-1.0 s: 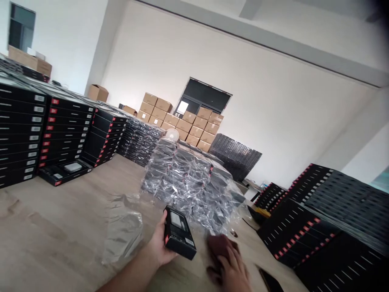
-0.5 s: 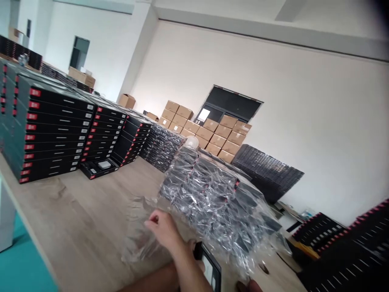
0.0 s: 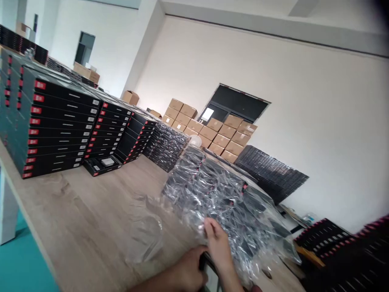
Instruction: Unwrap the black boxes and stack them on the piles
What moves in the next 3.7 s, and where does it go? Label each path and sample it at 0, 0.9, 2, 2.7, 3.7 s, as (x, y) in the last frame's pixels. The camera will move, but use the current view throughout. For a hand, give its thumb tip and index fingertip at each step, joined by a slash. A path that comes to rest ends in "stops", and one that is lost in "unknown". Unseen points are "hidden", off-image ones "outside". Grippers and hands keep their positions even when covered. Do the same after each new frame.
clear plastic bag: (198, 225) (213, 277) (218, 279) (220, 276) (215, 276)
right hand: (204, 221)/(199, 226) (221, 285)/(220, 273) (217, 281)/(220, 288) (229, 280)/(226, 277) (225, 279)/(220, 274)

